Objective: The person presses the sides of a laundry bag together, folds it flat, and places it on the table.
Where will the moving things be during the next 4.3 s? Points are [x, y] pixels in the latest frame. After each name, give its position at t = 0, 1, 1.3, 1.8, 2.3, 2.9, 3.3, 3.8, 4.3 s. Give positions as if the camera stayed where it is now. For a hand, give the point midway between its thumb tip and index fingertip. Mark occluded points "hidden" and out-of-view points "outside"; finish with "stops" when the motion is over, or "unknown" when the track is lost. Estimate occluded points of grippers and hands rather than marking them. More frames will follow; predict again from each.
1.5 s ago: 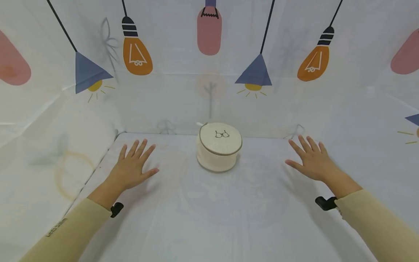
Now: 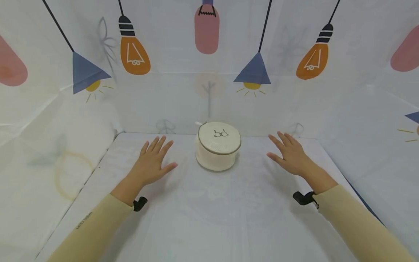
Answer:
left hand: [174, 154] [190, 141] [196, 139] [200, 137] [202, 133] unknown
right hand: [272, 146] [256, 140] [251, 138] [246, 134] [240, 133] [237, 132] [236, 132] [234, 132] unknown

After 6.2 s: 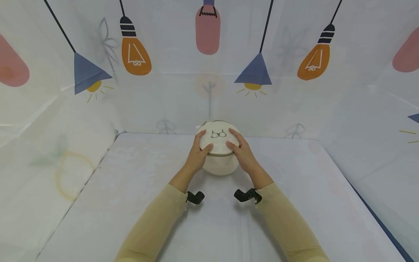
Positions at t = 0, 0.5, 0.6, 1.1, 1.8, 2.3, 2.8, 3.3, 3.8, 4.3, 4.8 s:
left hand: [209, 136] [208, 138] [208, 139] [209, 140] [208, 141] [208, 141] [208, 142] [212, 144] stops

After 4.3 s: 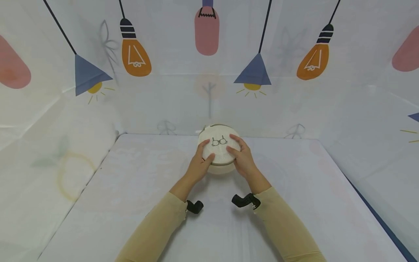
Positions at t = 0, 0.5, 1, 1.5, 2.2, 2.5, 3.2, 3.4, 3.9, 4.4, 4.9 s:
right hand: [229, 141] [228, 142] [226, 143] [226, 145] [226, 146] [226, 147] stops

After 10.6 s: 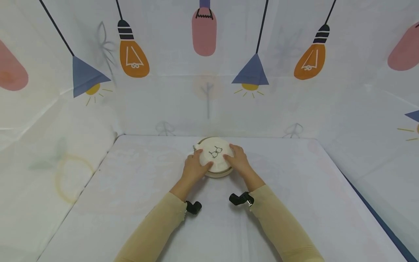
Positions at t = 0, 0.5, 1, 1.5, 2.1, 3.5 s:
right hand: [229, 150] [227, 151] [225, 152] [223, 154] stops

